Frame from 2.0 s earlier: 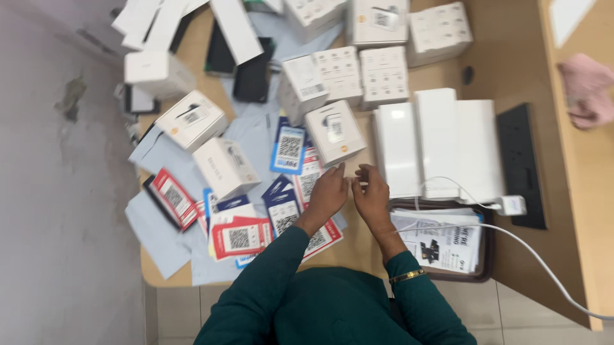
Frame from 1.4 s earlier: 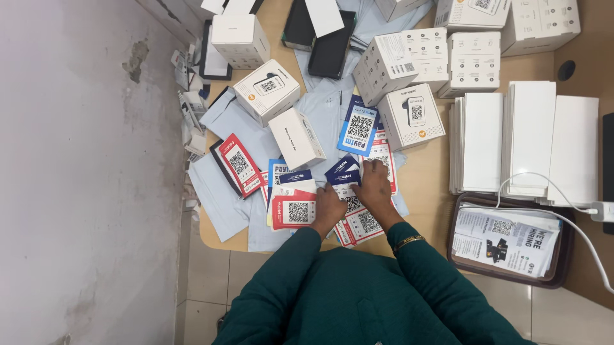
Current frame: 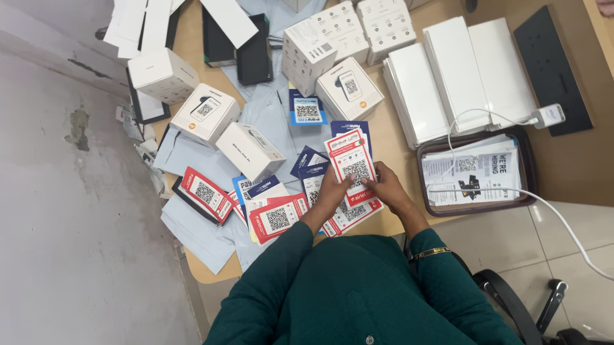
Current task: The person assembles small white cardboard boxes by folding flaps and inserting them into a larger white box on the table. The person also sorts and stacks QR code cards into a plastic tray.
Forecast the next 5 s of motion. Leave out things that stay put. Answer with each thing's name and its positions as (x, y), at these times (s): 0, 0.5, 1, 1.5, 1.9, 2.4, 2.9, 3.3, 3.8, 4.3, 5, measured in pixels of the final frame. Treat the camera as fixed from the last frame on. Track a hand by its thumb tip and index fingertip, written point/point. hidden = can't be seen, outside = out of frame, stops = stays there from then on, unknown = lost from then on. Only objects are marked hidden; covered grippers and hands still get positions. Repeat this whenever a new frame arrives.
stack of QR cards with red top card: (352, 167) (373, 171) (375, 169) (421, 189) (473, 183) (457, 162) stops
stack of red QR cards: (353, 213) (353, 213) (353, 213) (353, 213) (353, 213) (353, 213) (344, 209) (356, 194) (391, 203) (476, 184) (486, 168)
left hand: (352, 174)/(347, 165) (365, 176)/(362, 166) (363, 175)/(360, 162) (396, 191)/(395, 173) (438, 188)/(435, 161) (385, 200)/(385, 189) (337, 226)/(332, 206) (337, 208)/(326, 183) (371, 205)/(372, 189) (441, 182)/(439, 154) (321, 212)/(313, 197)
right hand: (362, 180)/(366, 174) (377, 177)/(380, 166) (379, 172)/(380, 167) (429, 196)/(430, 190) (478, 190)/(478, 189) (420, 199)/(429, 189) (354, 208)/(370, 187) (366, 192)/(371, 183) (413, 192)/(418, 186) (507, 187)/(525, 186) (340, 194)/(350, 176)

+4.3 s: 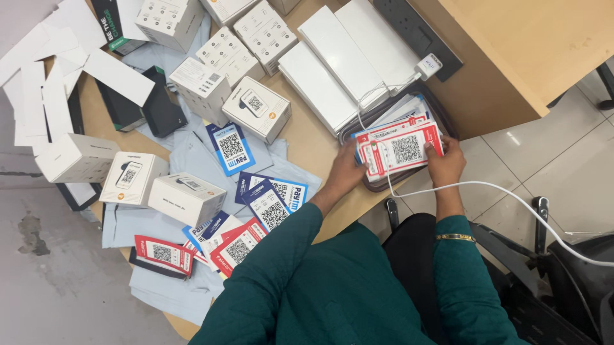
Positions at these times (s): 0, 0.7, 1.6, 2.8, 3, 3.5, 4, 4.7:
stack of red QR cards: (403, 150) (408, 133) (408, 133) (408, 133) (408, 133) (408, 133) hidden hidden
stack of red and blue QR cards: (239, 248) (239, 248) (240, 241) (270, 201) (294, 187) (375, 157) (387, 135) (386, 135)
navy and blue Paytm QR cards: (273, 192) (273, 192) (273, 192) (273, 192) (273, 192) (273, 192) (273, 192) (256, 188)
left hand: (366, 163)/(355, 138) (269, 230)/(257, 219) (234, 242)/(227, 220) (274, 208)/(259, 199) (293, 201)/(278, 187) (342, 177)/(339, 158) (352, 163)/(343, 133) (283, 219)/(267, 208)
right hand: (427, 145)/(443, 138) (280, 207)/(283, 186) (275, 215)/(277, 183) (270, 210)/(273, 198) (291, 195)/(291, 185) (391, 160)/(395, 152) (413, 149)/(428, 140) (274, 207)/(272, 175)

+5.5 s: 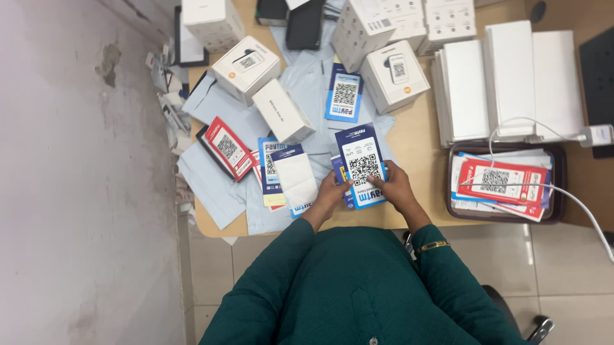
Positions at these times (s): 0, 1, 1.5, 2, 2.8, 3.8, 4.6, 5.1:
navy and blue Paytm QR cards: (363, 167) (516, 201) (500, 185) (500, 185) (500, 185) (500, 185) (500, 185) hidden
stack of Paytm cards with white paper on top: (292, 178) (292, 178) (292, 178) (293, 182) (308, 182) (382, 162) (445, 197) (488, 196)
left hand: (353, 181)/(349, 170) (475, 199)/(482, 172) (378, 190)/(378, 174) (279, 192)/(260, 181) (303, 191)/(297, 185) (369, 165)/(369, 151) (422, 194)/(425, 174) (431, 193)/(434, 172)
right hand: (369, 177)/(374, 168) (500, 208)/(502, 207) (440, 198)/(451, 192) (302, 191)/(318, 169) (318, 185)/(324, 180) (386, 171)/(397, 149) (466, 204)/(471, 198) (504, 218)/(504, 216)

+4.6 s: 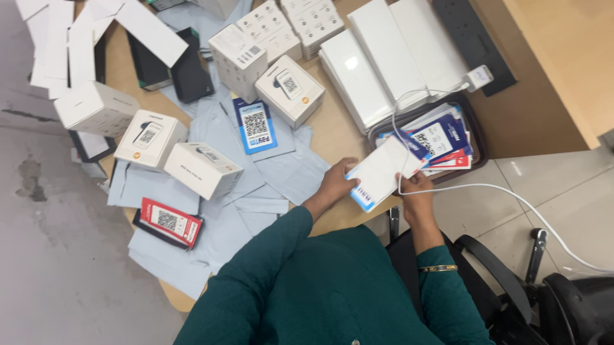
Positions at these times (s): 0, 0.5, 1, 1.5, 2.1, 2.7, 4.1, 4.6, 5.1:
stack of Paytm cards with white paper on top: (386, 171) (424, 151) (432, 138) stops
red Airtel QR card: (170, 221) (170, 221) (170, 221) (165, 215) (180, 225) (214, 210) (399, 150) stops
blue Paytm QR cards with yellow end: (255, 127) (255, 127) (255, 127) (255, 127) (255, 127) (255, 127) (255, 127) (242, 133) (244, 133)
shallow black box tray with white inside: (163, 231) (163, 231) (163, 231) (164, 221) (183, 231) (164, 241) stops
left hand: (357, 181)/(354, 161) (365, 176)/(361, 156) (266, 197)/(264, 191) (172, 226)/(157, 234) (195, 235)/(192, 235) (217, 215)/(213, 208) (259, 145)/(231, 142) (261, 145)/(220, 142) (248, 142)/(246, 145)
right hand: (397, 174)/(401, 166) (436, 172)/(438, 169) (296, 187)/(299, 174) (199, 218)/(206, 201) (210, 219)/(213, 213) (243, 208)/(246, 207) (340, 180)/(342, 171) (297, 170)/(299, 160) (312, 176)/(312, 169)

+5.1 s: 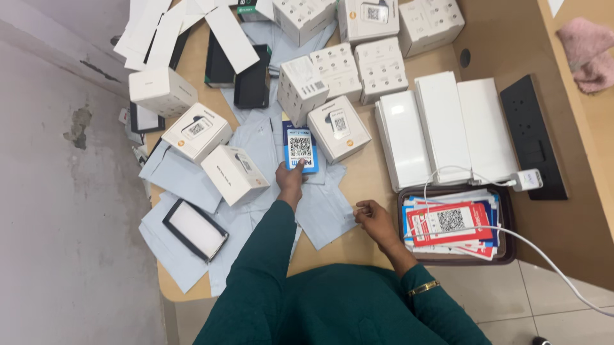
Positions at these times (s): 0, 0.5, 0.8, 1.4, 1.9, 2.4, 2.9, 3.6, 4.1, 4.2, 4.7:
blue Paytm QR cards with yellow end: (300, 149) (343, 219) (370, 218) (450, 222) (459, 217) stops
long flat white cardboard sheet: (232, 38) (232, 38) (232, 38) (232, 38) (232, 38) (232, 38) (222, 27) (235, 28) (236, 26) (238, 29) (242, 30)
bunch of flat white cardboard sheets: (165, 38) (165, 38) (165, 38) (165, 38) (165, 38) (165, 38) (158, 37) (191, 40) (202, 22) (202, 28) (192, 26)
left hand: (303, 160)/(299, 161) (334, 236)/(332, 228) (352, 236)/(347, 226) (414, 246)/(416, 220) (375, 223)/(374, 210) (313, 180)/(312, 171) (193, 59)/(181, 47) (199, 56)/(187, 51) (219, 38)/(191, 21) (218, 43)/(193, 21) (217, 41)/outside
right hand: (357, 214)/(357, 206) (357, 214)/(363, 209) (384, 226)/(388, 219) (477, 246)/(493, 244) (401, 241)/(409, 232) (309, 174)/(313, 164) (237, 73)/(250, 55) (237, 57)/(251, 26) (234, 55)/(251, 25) (234, 58)/(253, 28) (239, 58)/(258, 27)

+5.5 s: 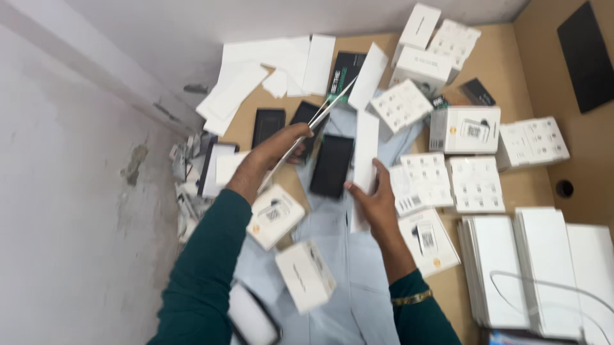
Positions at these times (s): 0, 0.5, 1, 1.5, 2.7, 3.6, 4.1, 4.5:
long flat white cardboard sheet: (365, 171) (416, 270) (470, 331) outside outside (500, 276) stops
bunch of flat white cardboard sheets: (309, 132) (411, 306) outside outside outside (500, 279) stops
left hand: (308, 133)/(307, 140) (408, 336)/(406, 274) outside/(464, 309) outside/(467, 309) outside outside/(433, 302) (452, 343)/(426, 301) (394, 291)/(375, 258)
right hand: (346, 184)/(373, 158) (419, 310)/(419, 253) outside/(461, 319) outside/(482, 329) outside (484, 319)/(478, 316) (478, 334)/(477, 324) (403, 274)/(402, 264)

